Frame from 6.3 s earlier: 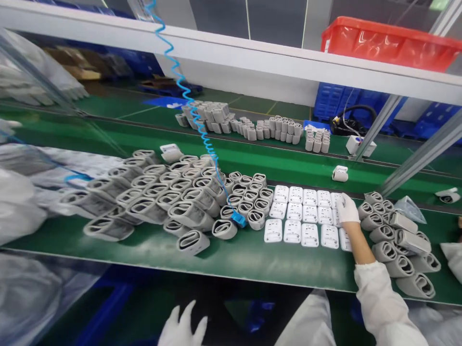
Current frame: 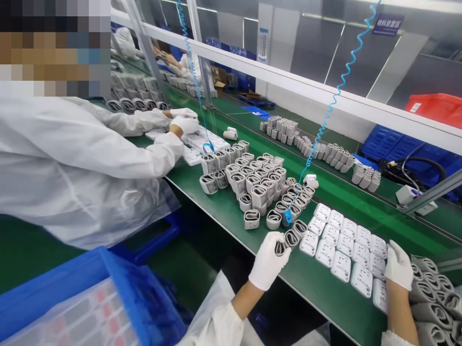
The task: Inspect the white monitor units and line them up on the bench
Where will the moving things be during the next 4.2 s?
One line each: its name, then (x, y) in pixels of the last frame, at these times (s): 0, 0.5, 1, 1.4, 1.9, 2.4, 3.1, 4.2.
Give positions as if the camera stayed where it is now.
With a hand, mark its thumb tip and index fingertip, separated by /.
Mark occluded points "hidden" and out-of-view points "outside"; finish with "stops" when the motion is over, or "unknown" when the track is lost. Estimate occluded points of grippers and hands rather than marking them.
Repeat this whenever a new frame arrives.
rolled grey cuff: (292, 237) (285, 253) (283, 259) (285, 270) (294, 276) (292, 271) (283, 271) (322, 283)
rolled grey cuff: (279, 248) (268, 254) (258, 251) (277, 249) (280, 245) hidden hidden (255, 245)
left hand: (285, 247)/(284, 242) (274, 253)/(278, 258) (265, 244)/(264, 248) (278, 250)/(289, 233) (275, 250)/(284, 238) (277, 246)/(282, 238) (289, 286)/(283, 244) (258, 247)/(253, 225)
right hand: (389, 248)/(389, 241) (279, 263)/(278, 240) (281, 260)/(276, 254) (286, 278)/(276, 258) (292, 290)/(282, 268) (287, 282)/(281, 265) (282, 289)/(278, 256) (321, 285)/(321, 264)

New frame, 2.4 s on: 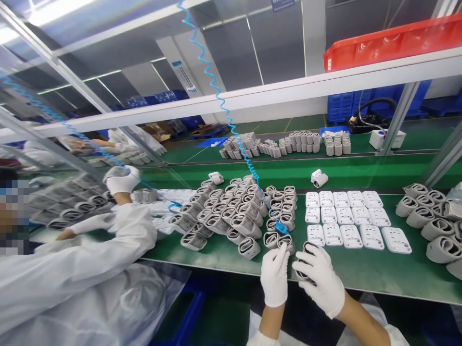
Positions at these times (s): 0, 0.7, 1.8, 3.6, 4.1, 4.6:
white monitor unit: (315, 235) (315, 235) (315, 235) (320, 253) (328, 255) (323, 253)
rolled grey cuff: (304, 268) (298, 273) (334, 262) hidden (346, 251) (340, 251)
rolled grey cuff: hidden hidden (265, 265) (272, 254) stops
left hand: (283, 254)/(285, 243) (309, 281)/(289, 247) (267, 265)/(252, 249) (315, 267)/(312, 239) (326, 268)/(324, 240) (323, 250)/(317, 234)
right hand: (306, 279)/(292, 269) (305, 288)/(287, 262) (333, 265)/(330, 244) unknown

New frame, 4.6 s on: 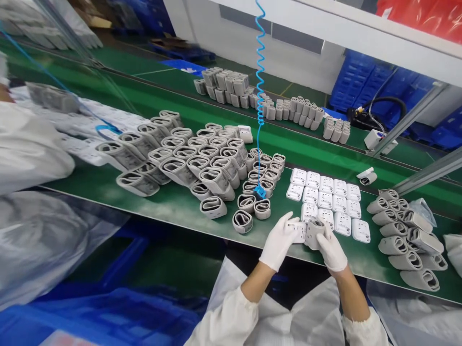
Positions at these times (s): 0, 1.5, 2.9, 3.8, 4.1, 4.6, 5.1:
white monitor unit: (297, 232) (304, 230) (321, 250) (318, 253) (316, 254) (307, 242) (310, 251)
rolled grey cuff: (314, 234) (320, 237) (339, 233) (328, 240) (322, 243) (304, 232) (302, 241)
left hand: (299, 229)/(295, 213) (305, 236)/(304, 213) (311, 244)/(311, 239) (309, 238)/(311, 239) (307, 237)/(309, 236) (299, 227)/(293, 208) (309, 255)/(302, 218)
right hand: (317, 233)/(316, 216) (303, 241)/(309, 224) (321, 241)/(311, 229) (309, 248)/(308, 227) (312, 244)/(312, 220) (313, 238)/(309, 220) (305, 236)/(297, 228)

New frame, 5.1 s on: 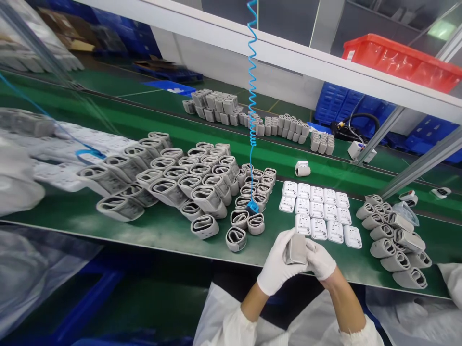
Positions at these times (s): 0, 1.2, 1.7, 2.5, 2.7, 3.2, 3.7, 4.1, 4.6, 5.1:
white monitor unit: (305, 259) hidden (288, 170) (322, 179) stops
white monitor unit: (302, 224) (302, 224) (302, 224) (302, 224) (302, 224) (302, 224) (302, 224) (302, 224) (297, 232) (293, 236)
rolled grey cuff: (296, 249) hidden hidden (324, 172) stops
rolled grey cuff: (236, 238) (236, 238) (236, 238) (243, 242) (244, 240) (244, 237) (245, 231) stops
rolled grey cuff: (256, 224) (256, 224) (256, 224) (256, 230) (258, 233) (277, 239) (315, 248) (322, 250) (327, 250) (322, 247)
left hand: (305, 265)/(296, 229) (290, 249)/(300, 239) (291, 247)/(301, 243) (252, 238)/(245, 227) (254, 239)/(247, 227) (239, 242)/(237, 226) (252, 256)/(258, 244) (268, 251)/(275, 248) (298, 244)/(295, 242) (289, 246)/(288, 222)

